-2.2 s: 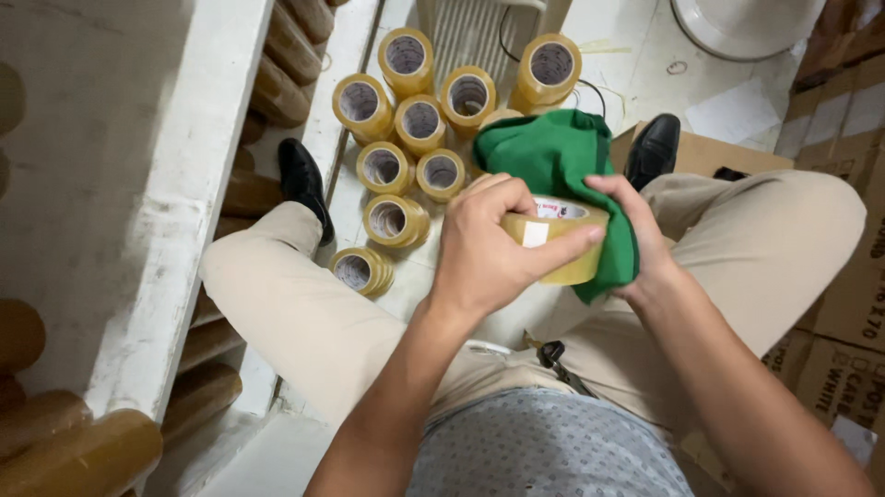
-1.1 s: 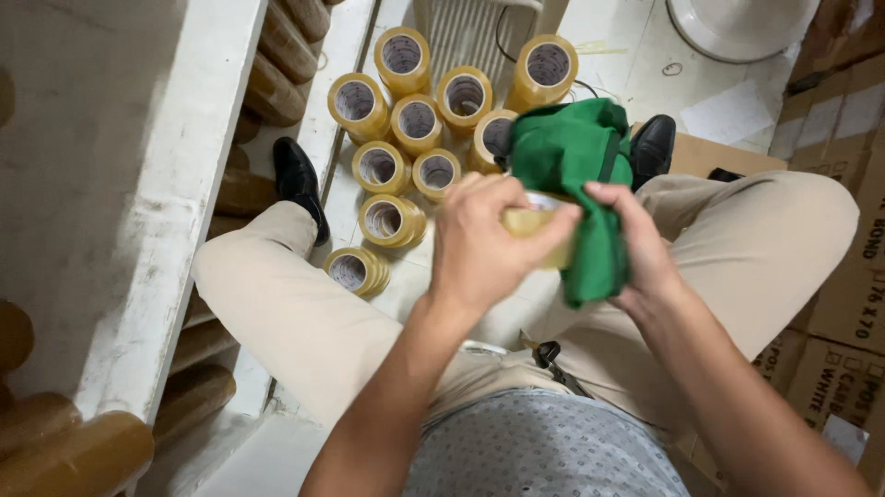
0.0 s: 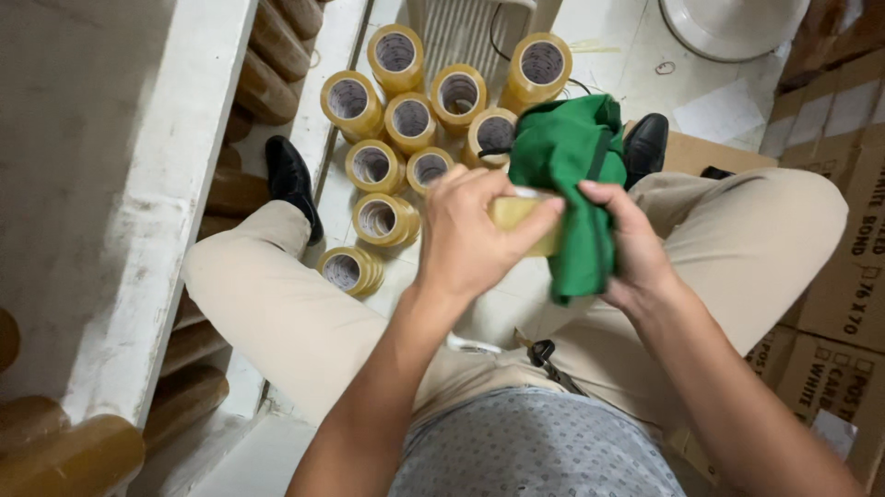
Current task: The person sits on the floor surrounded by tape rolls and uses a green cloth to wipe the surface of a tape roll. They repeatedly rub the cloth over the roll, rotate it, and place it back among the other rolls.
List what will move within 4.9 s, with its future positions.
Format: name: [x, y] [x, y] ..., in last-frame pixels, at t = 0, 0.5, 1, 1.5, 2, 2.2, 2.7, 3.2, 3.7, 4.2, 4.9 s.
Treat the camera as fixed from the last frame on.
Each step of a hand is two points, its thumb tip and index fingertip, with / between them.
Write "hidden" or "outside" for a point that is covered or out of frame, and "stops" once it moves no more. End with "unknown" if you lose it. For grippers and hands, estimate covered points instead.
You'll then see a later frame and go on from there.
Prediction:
roll of clear yellowish packing tape: [528, 225] [548, 221] [550, 232] [568, 236] [549, 236] [538, 222] [562, 228] [555, 237] [570, 239] [556, 239] [565, 223]
green cloth with dark trim: [574, 174] [556, 163] [570, 163] [549, 161] [579, 166] [580, 172] [553, 159] [571, 168] [548, 157] [572, 166] [570, 161]
left hand: [561, 211]/[512, 215] [551, 215]/[550, 177] [587, 216]/[532, 222] [547, 194]/[566, 181] [586, 217]/[542, 225] [571, 201]/[522, 213] [610, 234]/[574, 196] [597, 237]/[548, 223] [558, 215]/[577, 186] [597, 232]/[551, 233] [611, 235]/[584, 182]
right hand: [579, 173]/[554, 195] [580, 169]/[552, 183] [581, 152]/[561, 179] [591, 167]/[560, 182] [594, 177]/[557, 170] [595, 180]/[560, 178] [586, 169]/[554, 176] [580, 156]/[554, 179] [600, 172]/[557, 178] [597, 173]/[558, 173] [605, 173]/[575, 179]

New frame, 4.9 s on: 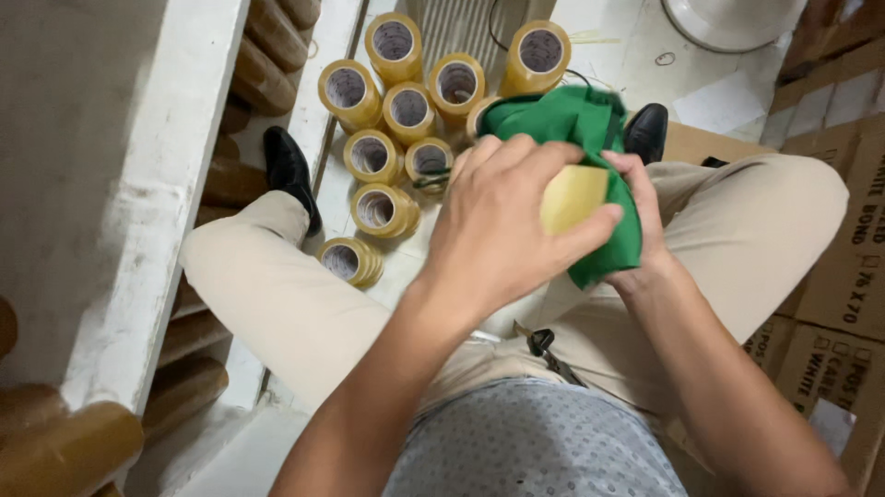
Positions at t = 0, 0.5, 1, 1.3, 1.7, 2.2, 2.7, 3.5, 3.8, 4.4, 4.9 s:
roll of clear yellowish packing tape: [564, 202] [552, 212] [563, 206] [535, 213] [538, 206] [562, 211] [558, 217] [517, 199] [525, 199] [544, 207] [531, 204]
green cloth with dark trim: [570, 144] [577, 155] [563, 154] [580, 170] [589, 161] [559, 152] [577, 163] [573, 160] [574, 158] [548, 156] [584, 161]
left hand: [610, 212]/[583, 161] [587, 192]/[532, 205] [542, 183]/[565, 137] [578, 195]/[528, 203] [582, 190]/[527, 203] [616, 206]/[558, 203] [602, 201]/[547, 215] [553, 182]/[503, 193] [565, 181]/[514, 195] [579, 202]/[531, 205] [570, 190]/[518, 201]
right hand: [605, 155]/[575, 162] [605, 164]/[561, 168] [593, 161]/[573, 172] [586, 176]/[560, 175] [600, 170]/[564, 166] [585, 165]/[567, 178] [606, 173]/[572, 177] [568, 166]/[555, 181] [577, 155]/[557, 172] [564, 157]/[547, 180] [585, 158]/[565, 172]

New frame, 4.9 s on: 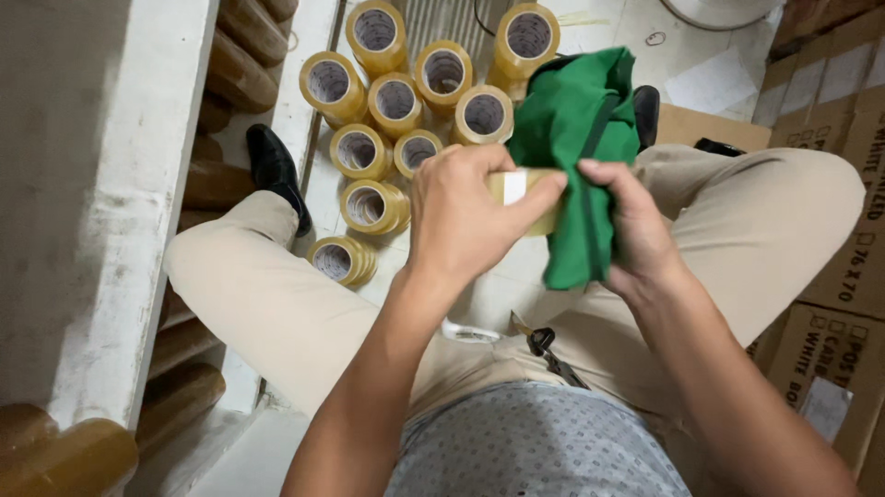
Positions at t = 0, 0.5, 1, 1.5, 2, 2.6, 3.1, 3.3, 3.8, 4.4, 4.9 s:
roll of clear yellowish packing tape: [526, 200] [553, 200] [530, 200] [543, 203] [549, 220] [532, 210] [519, 210] [557, 229] [515, 208] [558, 220] [526, 208]
green cloth with dark trim: [578, 149] [538, 134] [581, 137] [562, 147] [590, 124] [576, 145] [577, 142] [542, 151] [567, 140] [538, 154] [570, 143]
left hand: [566, 184]/[511, 197] [608, 189]/[540, 201] [566, 178]/[512, 204] [563, 183]/[549, 178] [591, 196]/[529, 223] [571, 182]/[528, 203] [554, 189]/[499, 206] [535, 194]/[525, 212] [552, 198]/[503, 204] [555, 200]/[548, 184] [559, 211]/[517, 201]
right hand: [580, 146]/[559, 161] [577, 150]/[552, 160] [593, 159]/[562, 154] [588, 155]/[552, 157] [608, 154]/[578, 143] [591, 163]/[567, 156] [588, 168]/[566, 161] [583, 159]/[557, 158] [554, 150]/[547, 157] [582, 154]/[558, 172] [569, 147]/[554, 173]

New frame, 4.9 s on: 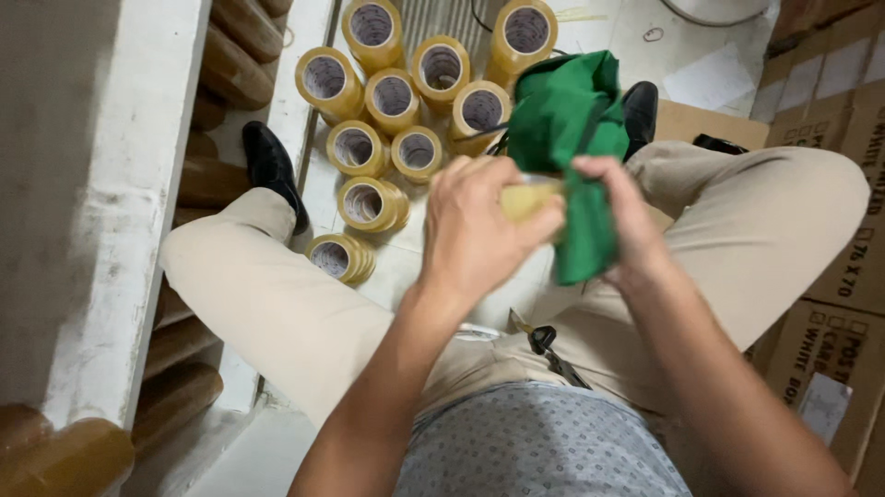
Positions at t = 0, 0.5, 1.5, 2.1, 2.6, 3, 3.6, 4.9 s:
roll of clear yellowish packing tape: [528, 208] [559, 211] [542, 197] [518, 194] [553, 195] [519, 199] [553, 218] [540, 194]
green cloth with dark trim: [573, 144] [540, 148] [552, 137] [567, 138] [557, 134] [561, 143] [563, 138] [554, 140]
left hand: [563, 213]/[520, 202] [575, 206]/[537, 200] [565, 186]/[519, 192] [557, 185]/[514, 193] [568, 183]/[541, 193] [558, 173]/[507, 192] [563, 182]/[533, 206] [575, 188]/[540, 174]
right hand: [572, 147]/[557, 174] [581, 142]/[556, 163] [577, 143]/[548, 164] [564, 145]/[547, 163] [588, 151]/[565, 164] [568, 155]/[550, 169] [588, 163]/[562, 182] [570, 139]/[551, 159]

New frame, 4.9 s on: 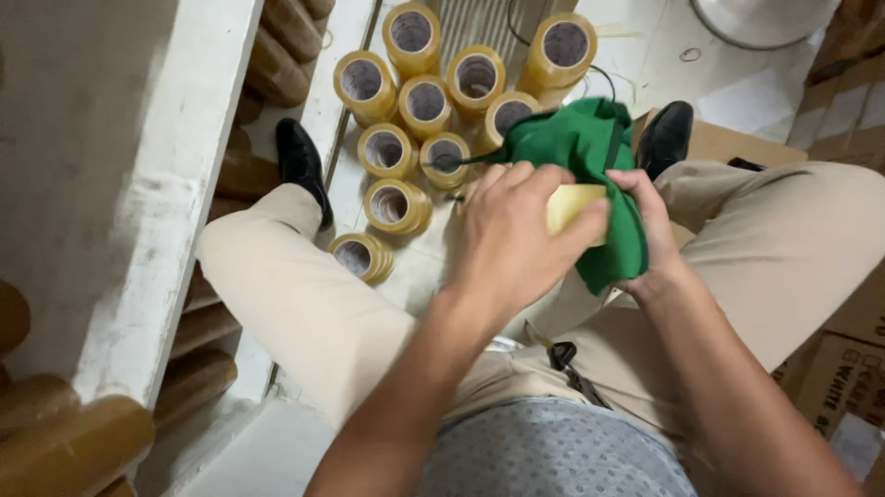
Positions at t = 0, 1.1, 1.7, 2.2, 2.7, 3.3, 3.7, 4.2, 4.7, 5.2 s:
roll of clear yellowish packing tape: [568, 214] [565, 218] [550, 224] [531, 221] [564, 220] [543, 231] [560, 206] [579, 212] [551, 235] [560, 227]
green cloth with dark trim: [584, 160] [589, 159] [598, 160] [584, 162] [543, 135] [579, 130] [587, 137] [582, 131] [582, 142] [572, 151]
left hand: [605, 211]/[569, 194] [598, 200]/[553, 211] [581, 200]/[530, 221] [544, 186]/[521, 216] [478, 171]/[512, 220] [543, 201]/[524, 227] [537, 191]/[539, 165] [518, 183]/[529, 197] [550, 178]/[531, 223] [558, 196]/[546, 193]
right hand: [600, 160]/[579, 178] [602, 148]/[580, 171] [609, 177]/[585, 197] [569, 195]/[571, 176] [581, 154]/[552, 165] [590, 160]/[581, 153] [610, 145]/[580, 157] [648, 154]/[611, 162] [600, 155]/[579, 171] [609, 164]/[585, 181]

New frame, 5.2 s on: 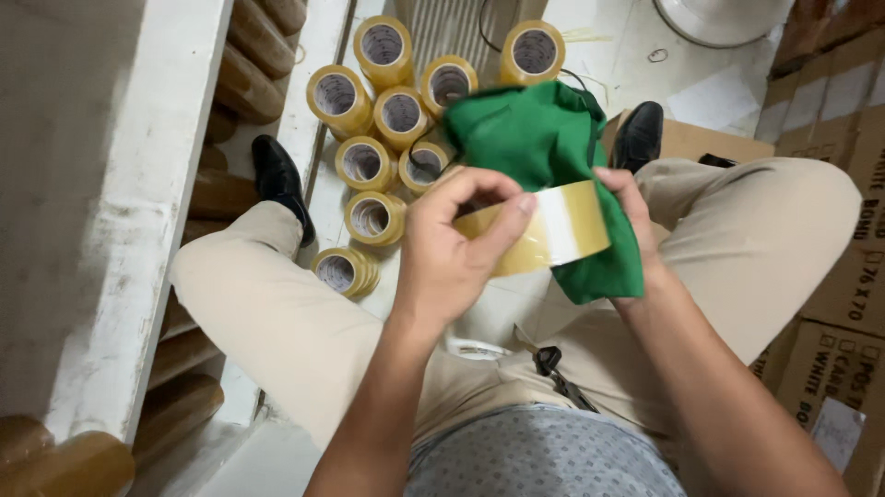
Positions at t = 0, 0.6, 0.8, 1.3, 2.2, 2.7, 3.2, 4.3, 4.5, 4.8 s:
roll of clear yellowish packing tape: [534, 229] [534, 235] [553, 232] [529, 231] [514, 234] [514, 236] [520, 219] [534, 172] [554, 183] [528, 179]
green cloth with dark trim: [545, 152] [578, 139] [535, 147] [586, 127] [541, 176] [548, 152] [517, 144] [541, 104] [542, 97] [535, 105]
left hand: [530, 199]/[519, 196] [554, 209]/[517, 229] [529, 203]/[525, 199] [527, 163]/[496, 225] [504, 198]/[487, 236] [516, 205]/[494, 226] [534, 192]/[509, 211] [524, 145]/[517, 169] [584, 161]/[534, 185] [546, 153]/[509, 176]
right hand: [581, 164]/[559, 181] [597, 155]/[569, 172] [600, 158]/[567, 170] [559, 197]/[576, 169] [535, 182]/[525, 200] [569, 172]/[552, 185] [526, 149]/[515, 169] [542, 111]/[523, 126] [560, 109]/[536, 125] [548, 109]/[520, 129]

